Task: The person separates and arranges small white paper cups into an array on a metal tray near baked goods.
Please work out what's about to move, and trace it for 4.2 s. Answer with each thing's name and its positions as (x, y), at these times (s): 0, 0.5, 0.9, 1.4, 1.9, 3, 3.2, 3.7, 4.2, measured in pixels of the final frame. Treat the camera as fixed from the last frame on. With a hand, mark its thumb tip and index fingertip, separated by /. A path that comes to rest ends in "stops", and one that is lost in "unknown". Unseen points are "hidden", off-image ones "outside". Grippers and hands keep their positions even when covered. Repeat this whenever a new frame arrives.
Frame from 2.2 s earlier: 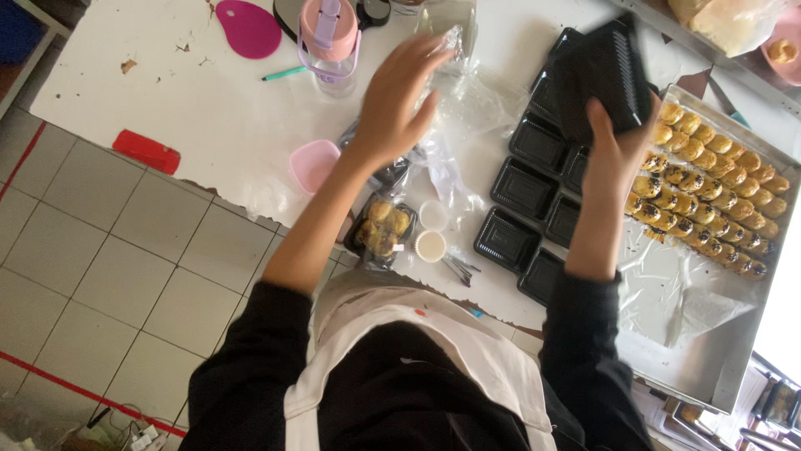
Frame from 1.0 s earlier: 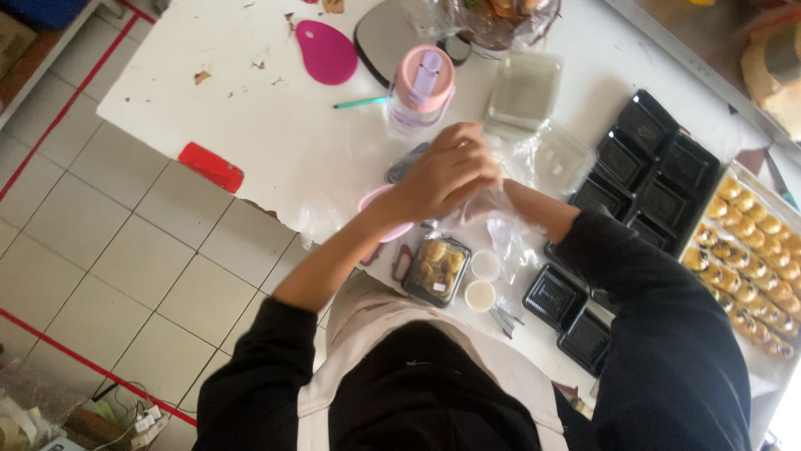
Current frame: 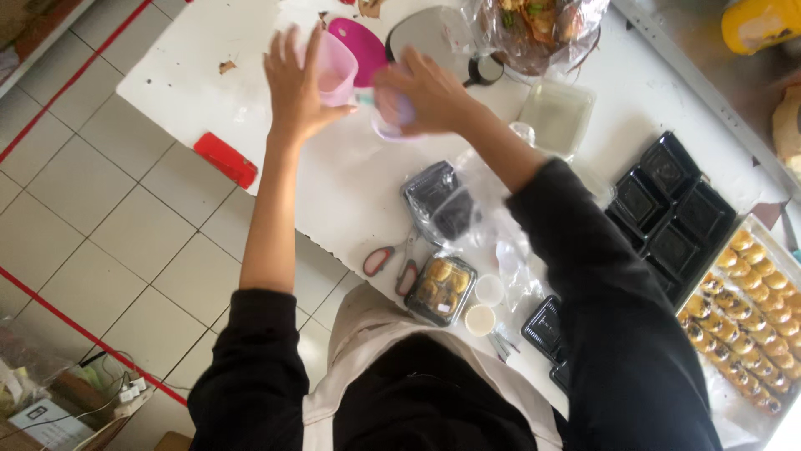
clear plastic bag: (498, 213) (498, 213) (515, 209) (536, 261) stops
pink plastic cup: (328, 69) (352, 95) stops
water bottle with pink lid: (393, 110) (422, 91) stops
red-handled scissors: (397, 261) (408, 269) (378, 236) (373, 262) stops
packed box of pastries: (441, 288) (441, 288) (441, 288) (455, 302) (436, 276) (446, 304) stops
plastic sleeve of paper cups: (513, 257) (513, 257) (524, 256) (538, 254) (548, 261) stops
black plastic tray: (544, 326) (544, 326) (544, 326) (544, 326) (544, 326) (570, 367) (579, 370) stops
stack of white paper cups: (479, 319) (479, 319) (479, 319) (484, 342) (478, 318) (515, 352) (523, 353) (540, 355) (576, 394)
white paper cup: (488, 289) (488, 289) (488, 289) (496, 296) (504, 304) (527, 323) (529, 324) (510, 293) (475, 264)
left hand: (352, 108)/(315, 23) (423, 282)/(399, 247) (380, 259)/(367, 230) (473, 348)/(484, 308) (446, 318)/(463, 282) (595, 372)/(616, 347) (541, 347)/(546, 332) (492, 315)/(506, 309) (471, 296)/(489, 284)
right hand: (399, 131)/(377, 84) (522, 253)/(562, 156) (541, 212)/(548, 171) (523, 325)/(550, 307) (496, 329)/(511, 312) (634, 408)/(660, 399) (566, 379)/(580, 366) (531, 373)/(541, 368) (570, 415)/(581, 413)

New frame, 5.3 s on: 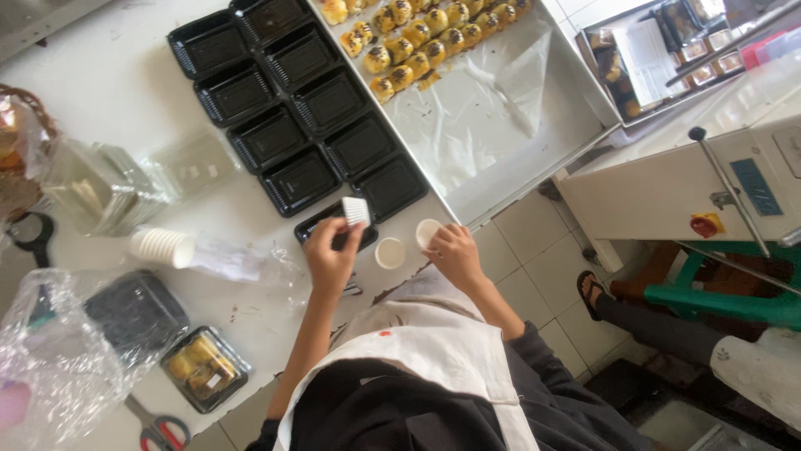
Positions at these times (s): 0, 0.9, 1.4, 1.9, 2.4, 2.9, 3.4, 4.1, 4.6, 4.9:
stack of white paper cups: (357, 210) (404, 218) (379, 219) (377, 223) (382, 224) (412, 213) (454, 192) (426, 195) (435, 197) (444, 189)
white paper cup: (429, 233) (465, 127) stops
white paper cup: hidden hidden hidden hidden hidden (373, 210) (434, 162) stops
left hand: (360, 225)/(351, 226) (409, 226)/(399, 203) (373, 218)/(375, 213) (373, 225)/(363, 213) (361, 215)/(372, 209) (377, 203)/(380, 197) (449, 204)/(436, 178) (437, 206)/(420, 183) (432, 194)/(429, 181) (442, 195)/(437, 174)
right hand: (422, 252)/(430, 249) (424, 221)/(412, 221) (387, 226)/(381, 211) (387, 231)/(383, 211) (389, 232)/(386, 202) (408, 223)/(408, 194) (449, 203)/(456, 178) (441, 196)/(438, 179) (485, 165)/(501, 144) (452, 187)/(461, 173)

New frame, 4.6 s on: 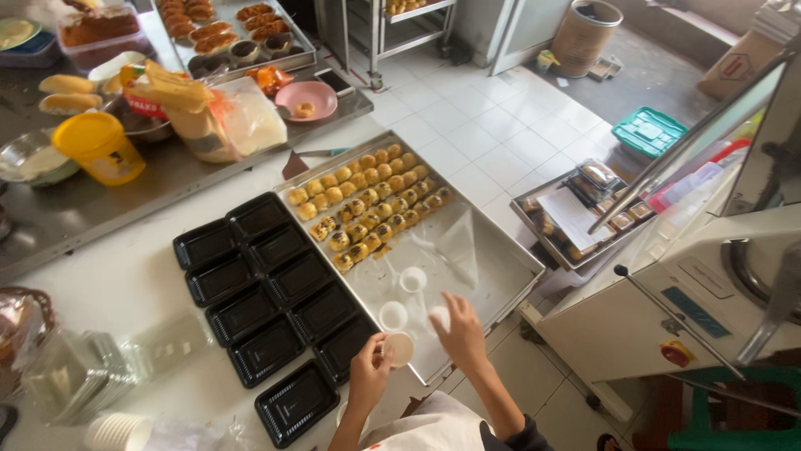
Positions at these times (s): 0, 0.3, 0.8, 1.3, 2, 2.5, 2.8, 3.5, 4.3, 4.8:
stack of white paper cups: (397, 350) (402, 341) (421, 343) (414, 336) (385, 346) (386, 347) (385, 345) (414, 344) (416, 326) (409, 338)
white paper cup: (412, 279) (412, 279) (412, 279) (412, 279) (412, 279) (412, 279) (408, 283) (461, 299) stops
white paper cup: (439, 318) (426, 332) stops
left hand: (392, 348)/(390, 335) (402, 347)/(397, 328) (435, 353)/(420, 317) (430, 350)/(407, 321) (404, 346)/(379, 332) (404, 345)/(378, 332) (404, 346)/(379, 330) (426, 356)/(405, 326) (422, 332)/(405, 313) (402, 336)/(398, 325)
right hand: (433, 314)/(443, 294) (407, 338)/(414, 324) (424, 332)/(426, 322) (424, 328)/(424, 320) (441, 310)/(443, 308) (423, 291)/(428, 278) (418, 291)/(420, 269) (412, 337)/(410, 325) (421, 316)/(419, 312) (433, 304)/(432, 279)

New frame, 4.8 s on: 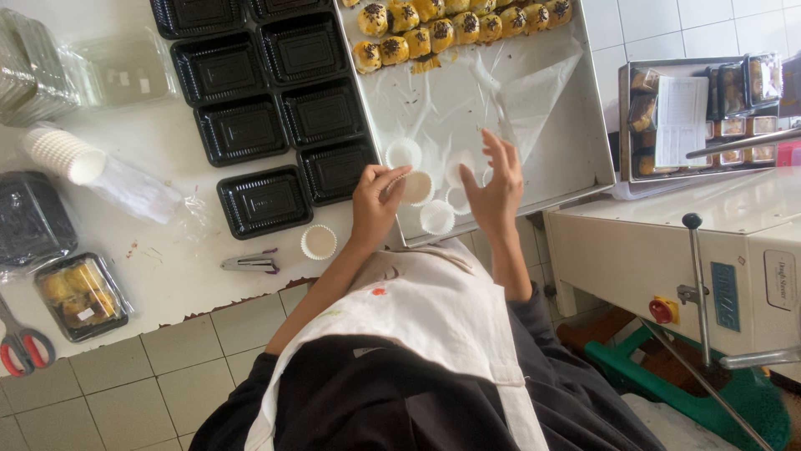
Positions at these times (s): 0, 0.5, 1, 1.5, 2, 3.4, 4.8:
stack of white paper cups: (416, 188) (415, 188) (463, 173) (422, 186) (418, 185) (498, 169) (481, 179)
white paper cup: (461, 169) (445, 139) stops
left hand: (408, 182)/(410, 166) (403, 178)/(396, 173) (420, 188)/(411, 177) (413, 176)/(415, 162) (409, 172)/(401, 154) (419, 177)/(405, 159) (454, 185)/(444, 155)
right hand: (464, 165)/(481, 133) (412, 201)/(419, 166) (478, 160)/(489, 141) (472, 157)/(478, 156) (453, 181)/(470, 138) (487, 167)/(478, 163) (482, 176)/(472, 165)

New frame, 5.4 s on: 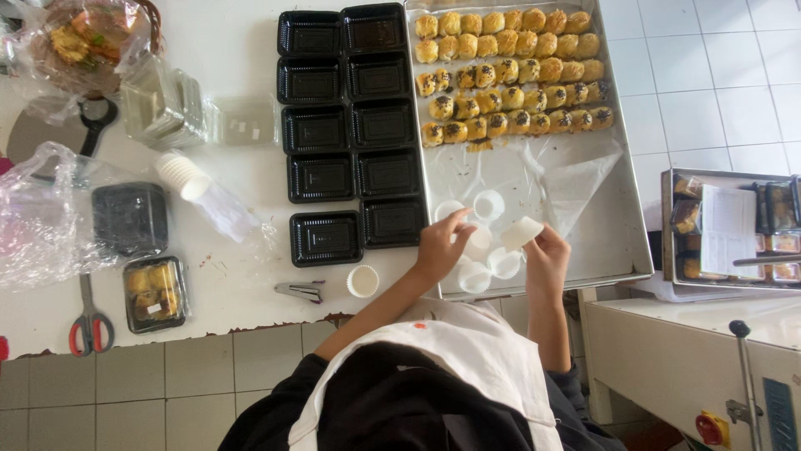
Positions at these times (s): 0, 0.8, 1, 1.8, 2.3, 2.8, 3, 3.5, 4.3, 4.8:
stack of white paper cups: (476, 239) (465, 230) (468, 234) (464, 237) (473, 239) (472, 240) (462, 237) (459, 238) (466, 224) (464, 227)
white paper cup: (521, 233) (528, 227) (511, 238) (535, 252) stops
white paper cup: hidden hidden hidden hidden (513, 233) (509, 233) (503, 234) (494, 234) (508, 226) (516, 222)
left hand: (476, 227)/(471, 207) (467, 227)/(472, 209) (460, 225)/(466, 205) (457, 221)/(452, 213) (469, 235)/(466, 218) (467, 233)/(466, 220) (472, 240)/(466, 212) (444, 225)/(450, 217) (452, 222)/(447, 206) (449, 223)/(446, 209)
right hand: (520, 228)/(518, 217) (529, 226)/(536, 218) (517, 232)/(527, 218) (482, 243)/(485, 217) (522, 219)/(529, 222) (516, 219)/(521, 222) (507, 223)/(509, 225) (503, 225)/(509, 221) (493, 236)/(511, 199) (485, 240)/(494, 207)

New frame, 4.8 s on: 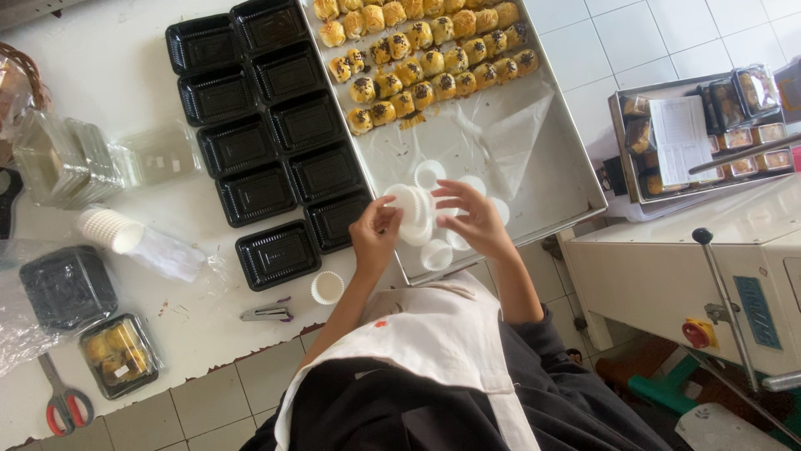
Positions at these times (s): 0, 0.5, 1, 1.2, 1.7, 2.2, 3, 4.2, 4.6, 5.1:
stack of white paper cups: (411, 213) (413, 223) (409, 220) (410, 221) (403, 233) (388, 228) (387, 221) stops
white paper cup: hidden (437, 211) (454, 213) (457, 213) (458, 213) (466, 215) (468, 224) stops
left hand: (400, 210)/(394, 197) (398, 210)/(396, 206) (391, 209)/(386, 204) (394, 211)/(389, 207) (403, 214)/(400, 212) (392, 217)/(390, 215) (344, 295)/(332, 292) (336, 282)/(330, 281) (337, 283)/(330, 280) (346, 297)/(330, 284)
right hand: (436, 220)/(439, 184) (447, 206)/(445, 193) (462, 198)/(470, 189) (465, 197)/(469, 192) (469, 199)/(465, 187) (484, 203)/(473, 195) (389, 242)/(381, 234) (388, 247)/(379, 241) (389, 247)/(381, 242) (383, 254)/(376, 248)

